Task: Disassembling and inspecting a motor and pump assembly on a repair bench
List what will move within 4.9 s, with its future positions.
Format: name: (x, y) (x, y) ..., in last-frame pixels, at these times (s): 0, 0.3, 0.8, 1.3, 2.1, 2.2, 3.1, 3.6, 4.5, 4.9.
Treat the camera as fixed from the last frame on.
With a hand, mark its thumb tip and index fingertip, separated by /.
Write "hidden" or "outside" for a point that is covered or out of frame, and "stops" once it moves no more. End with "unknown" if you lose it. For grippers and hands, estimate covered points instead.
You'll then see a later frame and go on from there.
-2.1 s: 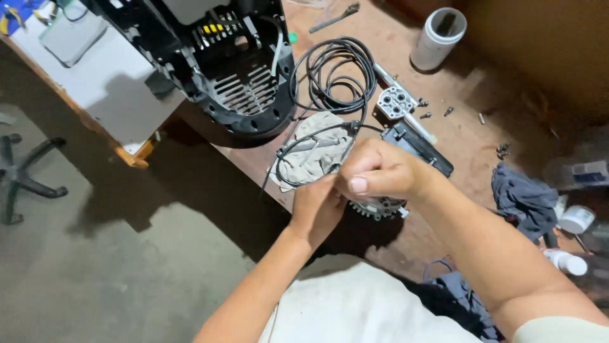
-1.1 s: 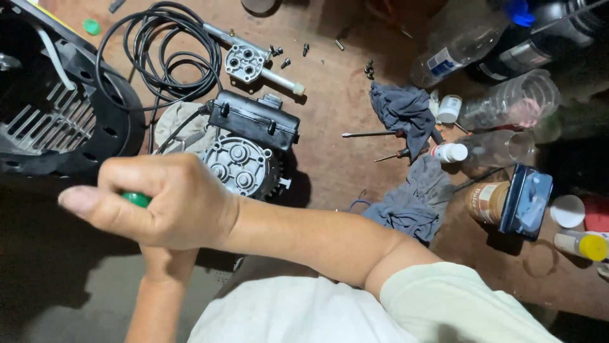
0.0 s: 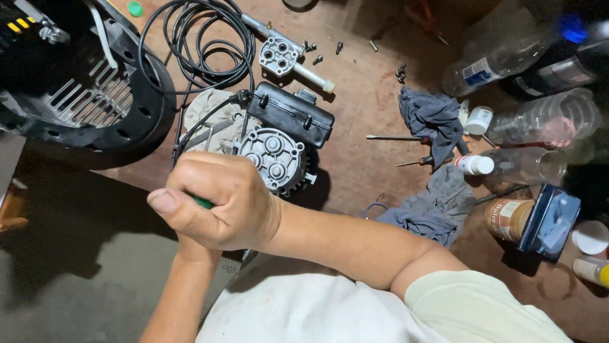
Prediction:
green-handled screwdriver: (200, 201) (200, 187) (199, 166) hidden hidden hidden hidden hidden (185, 175) hidden
left hand: (233, 167)/(225, 183) (234, 170)/(224, 197) (225, 183)/(219, 199) (243, 177)/(236, 178) (230, 192)/(236, 183) (233, 175)/(235, 171) (233, 179)/(239, 173) (233, 184)/(237, 183) (243, 173)/(245, 160) (227, 178)/(231, 182)
right hand: (161, 192)/(179, 207) (154, 208)/(205, 191) (152, 158)/(184, 185) (185, 143)/(197, 177) (167, 212)/(223, 199) (165, 184)/(206, 180) (164, 154)/(184, 178) (166, 160)/(174, 176) (135, 139)/(149, 158) (120, 199)/(157, 201)

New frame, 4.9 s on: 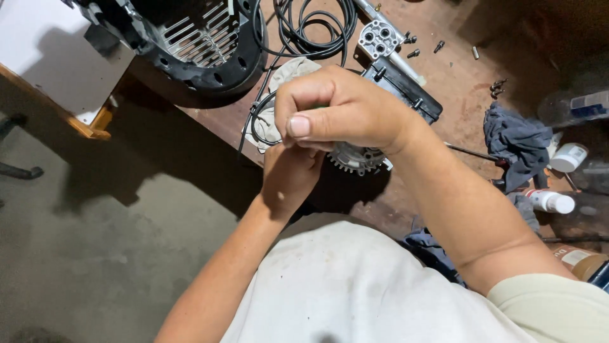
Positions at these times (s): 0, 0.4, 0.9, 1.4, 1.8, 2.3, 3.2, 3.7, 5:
green-handled screwdriver: hidden hidden hidden hidden hidden (324, 107) hidden hidden (346, 109)
left hand: (319, 145)/(319, 150) (325, 141)/(320, 148) (326, 142)/(330, 142) (331, 143)/(337, 129) (324, 146)/(322, 144) (319, 142)/(327, 126) (329, 146)/(350, 123) (370, 159)/(354, 102) (369, 165)/(357, 101)
right hand: (288, 127)/(296, 141) (286, 120)/(320, 144) (287, 120)/(313, 133) (319, 103)/(361, 57) (350, 131)/(339, 126) (317, 138)/(357, 61) (372, 98)/(377, 105) (346, 77)/(344, 123) (343, 111)/(331, 78)

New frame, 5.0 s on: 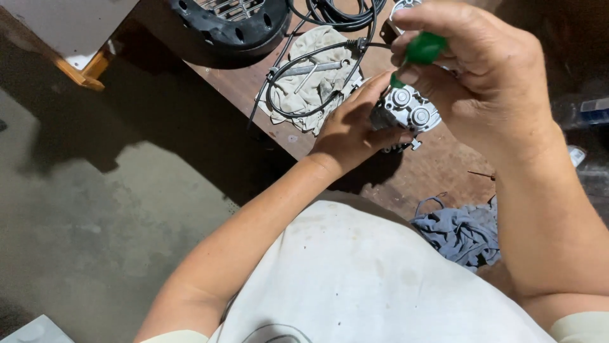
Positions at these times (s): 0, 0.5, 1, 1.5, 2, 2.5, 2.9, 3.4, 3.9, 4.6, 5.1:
green-handled screwdriver: (415, 57) (573, 103) (416, 166) (430, 162) stops
round aluminum pump housing: (410, 107) (410, 107) (410, 107) (410, 107) (410, 107) (410, 107) (410, 107) (438, 30) (443, 34) outside outside
small dark bolt: hidden hidden (382, 102) (385, 101) (372, 46) (349, 61) (336, 69) (325, 76) stops
left hand: (410, 130)/(394, 68) (374, 111)/(377, 89) (378, 108)/(383, 96) (379, 108)/(384, 94) (367, 63)/(371, 49) (316, 81)/(320, 81) (345, 84)/(352, 61) (368, 128)/(422, 83) (375, 126)/(417, 90) (390, 114)/(430, 63) (403, 95)/(429, 52)
right hand: (400, 65)/(405, 20) outside/(607, 47) (408, 174)/(415, 161) (426, 158)/(461, 126) (400, 143)/(464, 95) (416, 179)/(458, 161) (407, 171)/(444, 154) (399, 143)/(446, 120) (397, 140)/(448, 114) (454, 125)/(464, 108) (447, 111)/(476, 87)

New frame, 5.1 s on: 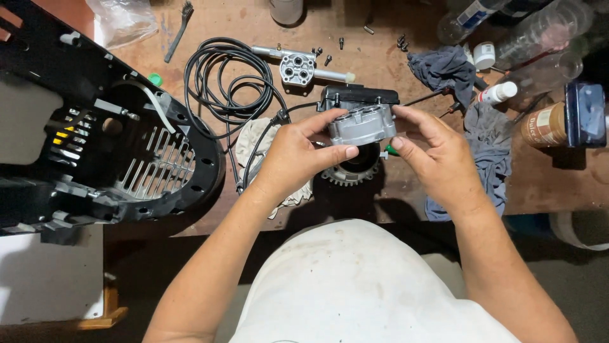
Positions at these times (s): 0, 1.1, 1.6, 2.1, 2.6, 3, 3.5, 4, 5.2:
round aluminum pump housing: (363, 126) (363, 151) (350, 153) (335, 165) (335, 168) (340, 174) (339, 179) (343, 179) (365, 207)
aluminum pump manifold with pipes: (298, 69) (298, 69) (298, 69) (290, 70) (287, 69) (291, 73) (295, 71) (307, 73) (447, 138)
left hand: (354, 156)/(343, 112) (353, 182)/(347, 135) (349, 187)/(330, 148) (340, 199)/(311, 165) (342, 204)/(312, 169) (348, 210)/(318, 171) (348, 216)/(318, 176) (349, 217)/(320, 177) (364, 243)/(342, 199)
right hand: (391, 140)/(394, 109) (419, 123)/(420, 89) (328, 83)/(325, 55) (294, 93)/(284, 46) (288, 93)/(282, 43) (292, 95)/(284, 46) (296, 95)/(288, 44) (305, 104)/(301, 45) (455, 165)/(456, 156)

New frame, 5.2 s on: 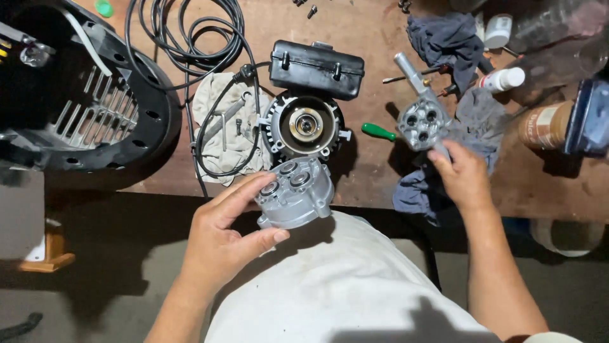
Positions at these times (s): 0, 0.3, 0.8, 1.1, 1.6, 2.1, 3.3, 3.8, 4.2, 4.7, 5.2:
round aluminum pump housing: (294, 193) (308, 215) (336, 207) (357, 202) (384, 191) (389, 169) (401, 164) (389, 164) (383, 171) (381, 182) (377, 179)
aluminum pump manifold with pipes: (423, 124) (386, 188) (370, 173) (370, 175) (363, 159) stops
left hand: (287, 234)/(273, 180) (297, 253)/(292, 199) (330, 241)/(321, 193) (352, 230)/(343, 188) (384, 217)/(374, 177) (400, 186)/(371, 176) (422, 192)/(387, 170) (392, 176)/(371, 166) (379, 190)/(368, 177) (378, 199)/(371, 187) (379, 196)/(369, 190)
right hand: (433, 155)/(437, 145) (401, 214)/(403, 203) (394, 184)/(394, 171) (402, 183)/(401, 165) (398, 193)/(383, 163) (409, 150)/(382, 149) (418, 152)/(389, 134) (401, 135)/(377, 140) (388, 153)/(375, 148) (386, 165)/(377, 156) (380, 162)/(371, 154)

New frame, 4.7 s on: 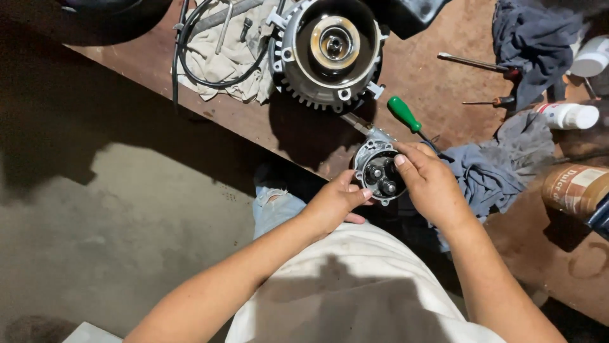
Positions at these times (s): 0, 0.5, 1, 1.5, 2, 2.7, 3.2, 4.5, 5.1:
round aluminum pump housing: (383, 174) (380, 169) (378, 166) (377, 166) (378, 163) (382, 164) (381, 164) (403, 162) (446, 159)
aluminum pump manifold with pipes: (373, 141) (373, 141) (373, 141) (373, 141) (373, 141) (373, 141) (373, 141) (411, 132) (451, 123)
left hand: (370, 191)/(368, 176) (373, 188)/(364, 178) (376, 192)/(367, 196) (352, 183)/(355, 162) (350, 175)/(359, 159) (375, 180)/(362, 142) (383, 175)/(368, 141) (413, 174)/(398, 127) (430, 180)/(456, 129)
right hand: (399, 156)/(392, 143) (395, 149)/(388, 137) (393, 156)/(386, 138) (372, 197)/(396, 139) (368, 193)/(396, 139) (372, 203)/(409, 141) (415, 197)/(440, 163) (430, 175)/(429, 152) (509, 161)/(442, 140)

